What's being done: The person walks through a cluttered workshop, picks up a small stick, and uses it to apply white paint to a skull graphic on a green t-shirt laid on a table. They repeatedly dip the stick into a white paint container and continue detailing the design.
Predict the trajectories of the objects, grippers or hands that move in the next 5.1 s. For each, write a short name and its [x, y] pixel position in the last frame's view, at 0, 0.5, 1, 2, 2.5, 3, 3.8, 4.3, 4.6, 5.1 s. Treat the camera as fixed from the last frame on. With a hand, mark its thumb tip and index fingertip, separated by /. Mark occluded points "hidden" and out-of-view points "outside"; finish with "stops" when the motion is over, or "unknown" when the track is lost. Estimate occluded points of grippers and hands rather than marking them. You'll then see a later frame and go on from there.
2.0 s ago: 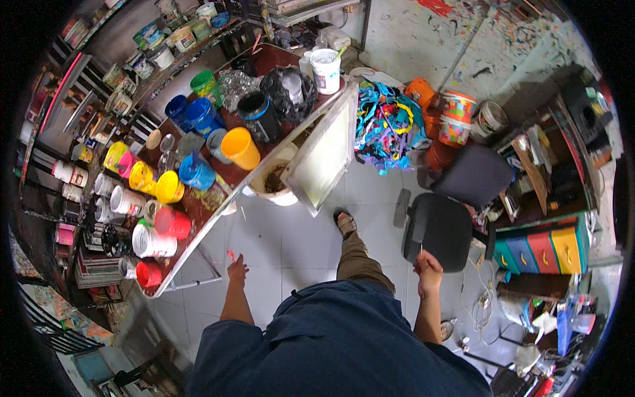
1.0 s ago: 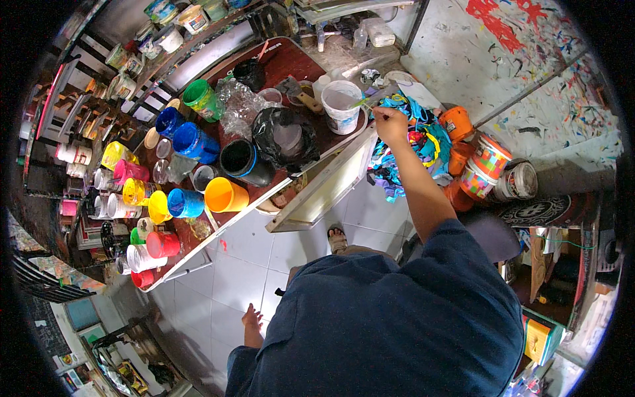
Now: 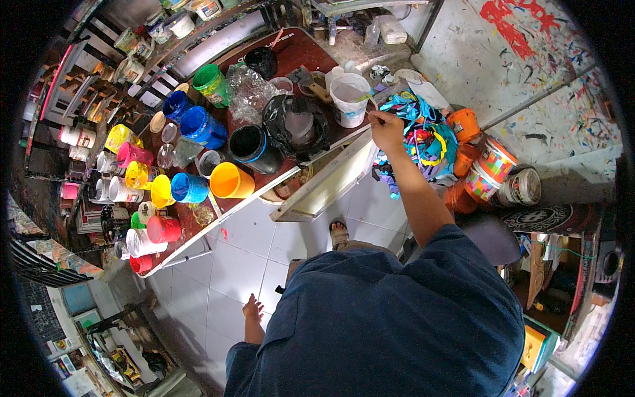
small wooden stick: [366, 112] [348, 124] [382, 109] [371, 105] [372, 104] [238, 209] [146, 359] outside outside outside
left hand: [250, 291]/[254, 296] [250, 298]/[256, 304] [265, 344]/[273, 345] [253, 327]/[260, 330] [254, 325]/[261, 329] [254, 336]/[262, 337] [264, 373]/[274, 367] [273, 389]/[277, 382] outside outside
right hand: [369, 116]/[370, 113] [352, 132]/[348, 128] [383, 111]/[382, 111] [371, 110]/[371, 108] [364, 112]/[364, 111] [245, 216]/[243, 206] [145, 357]/[151, 360] outside outside outside

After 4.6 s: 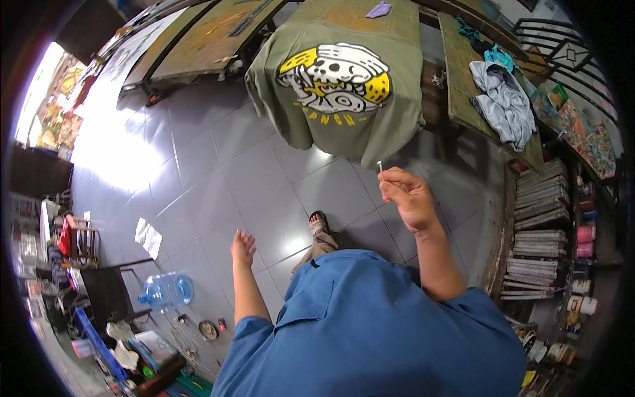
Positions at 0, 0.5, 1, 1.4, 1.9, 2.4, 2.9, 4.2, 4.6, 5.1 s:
small wooden stick: [381, 170] [399, 94] [404, 58] [421, 65] [419, 63] [333, 55] [334, 57] [384, 73] [412, 75] [413, 78]
left hand: [237, 229]/[246, 232] [282, 59]/[287, 56] [349, 39]/[349, 25] [360, 48]/[356, 44] [363, 47]/[358, 46] [357, 33]/[350, 30] [357, 32]/[351, 29] [353, 31]/[347, 29] [349, 32]/[343, 30] [348, 32]/[342, 30]
right hand: [380, 186]/[376, 176] [394, 105]/[395, 97] [398, 66]/[399, 61] [418, 73]/[417, 70] [420, 71]/[417, 68] [340, 59]/[338, 53] [340, 61]/[338, 56] [380, 80]/[382, 72] [403, 83]/[408, 79] [410, 84]/[411, 82]

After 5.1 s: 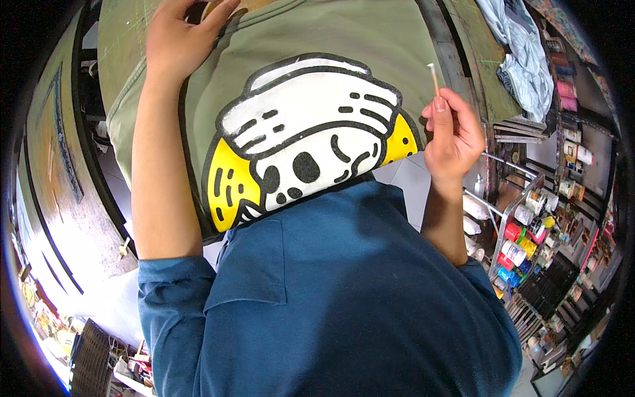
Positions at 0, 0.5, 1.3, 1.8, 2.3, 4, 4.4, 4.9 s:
small wooden stick: [435, 80] [430, 84] [444, 80] [298, 72] [252, 107] [261, 119] [262, 113] [261, 111]
left hand: [226, 6]/[212, 11] [232, 6]/[218, 9] [241, 1]/[222, 3] [265, 48]/[250, 14] [267, 36]/[254, 26] [268, 41]/[253, 32] [266, 37]/[251, 28] [266, 37]/[252, 27]
right hand: [434, 98]/[433, 89] [432, 99]/[429, 88] [440, 95]/[437, 78] [312, 84]/[303, 74] [280, 112]/[268, 108] [283, 119]/[273, 116] [282, 111]/[274, 110] [281, 111]/[273, 109]

